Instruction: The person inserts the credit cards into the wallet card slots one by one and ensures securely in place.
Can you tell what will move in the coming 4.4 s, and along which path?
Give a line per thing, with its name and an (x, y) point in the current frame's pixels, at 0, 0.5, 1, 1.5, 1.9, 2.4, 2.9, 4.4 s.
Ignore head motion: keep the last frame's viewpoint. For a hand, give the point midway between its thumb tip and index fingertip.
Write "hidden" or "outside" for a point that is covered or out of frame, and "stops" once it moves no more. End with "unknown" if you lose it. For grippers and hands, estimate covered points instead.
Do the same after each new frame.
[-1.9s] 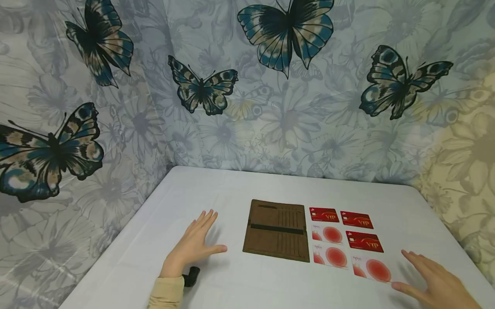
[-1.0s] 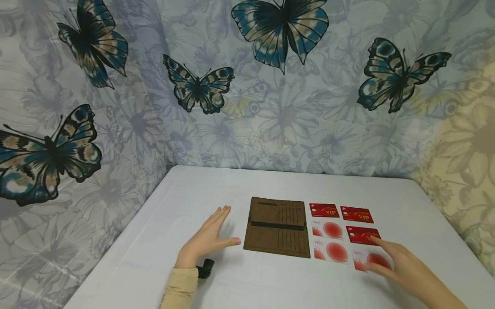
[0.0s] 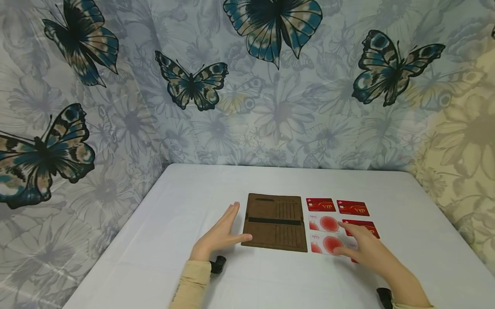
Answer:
right hand: (343, 238) (336, 242) (337, 247) (339, 249) (339, 248) (338, 247) (339, 247) (342, 245)

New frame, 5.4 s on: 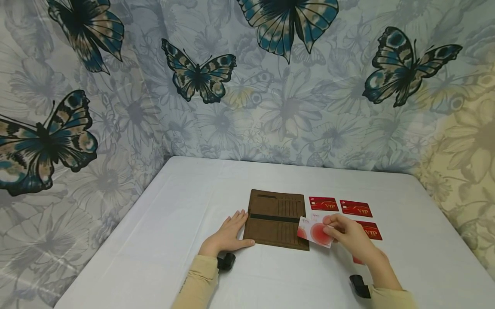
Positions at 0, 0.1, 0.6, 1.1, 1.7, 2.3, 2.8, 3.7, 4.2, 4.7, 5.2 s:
white card with red circle: (316, 232) (312, 229) (303, 224) (297, 227) (293, 230) (292, 233) (289, 232) (284, 232) stops
right hand: (331, 229) (328, 226) (318, 221) (311, 223) (308, 225) (304, 228) (299, 226) (289, 225) (286, 225) (293, 232) (294, 239)

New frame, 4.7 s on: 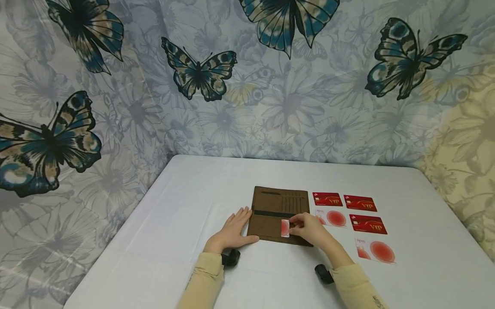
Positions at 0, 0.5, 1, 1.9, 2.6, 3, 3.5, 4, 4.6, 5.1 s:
right hand: (296, 227) (297, 235) (295, 237) (291, 240) (290, 241) (291, 241) (300, 239) (341, 235) (384, 237) (395, 245)

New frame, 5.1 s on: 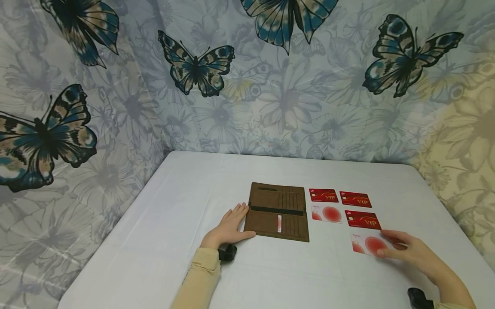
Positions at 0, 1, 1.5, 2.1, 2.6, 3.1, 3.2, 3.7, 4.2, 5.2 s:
white card with red circle: (370, 245) (371, 246) (371, 245) (368, 246) (358, 242) (331, 224) (327, 223) (307, 219) (300, 218) (297, 226)
right hand: (389, 241) (389, 248) (390, 250) (389, 245) (379, 238) (352, 223) (348, 222) (326, 218) (317, 216) (315, 224)

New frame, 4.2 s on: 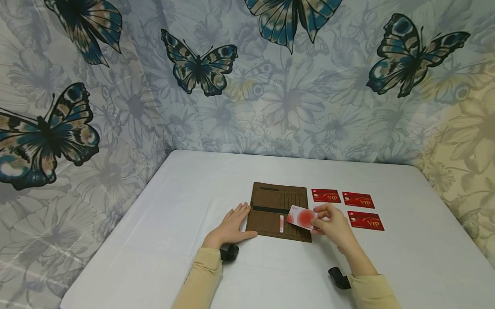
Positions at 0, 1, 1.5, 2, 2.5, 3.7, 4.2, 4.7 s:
white card with red circle: (302, 218) (299, 227) (299, 227) (295, 225) (292, 224) stops
right hand: (320, 216) (317, 225) (316, 223) (310, 222) (303, 220) (295, 220) (298, 225) (297, 231)

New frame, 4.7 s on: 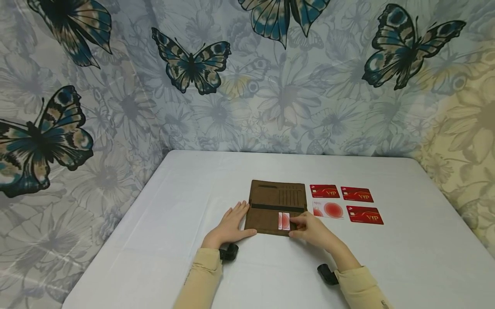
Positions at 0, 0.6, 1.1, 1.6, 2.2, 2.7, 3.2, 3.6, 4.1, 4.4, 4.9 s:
right hand: (296, 228) (294, 229) (292, 229) (292, 230) (293, 231) (293, 232) (304, 219) (323, 206) (338, 205) stops

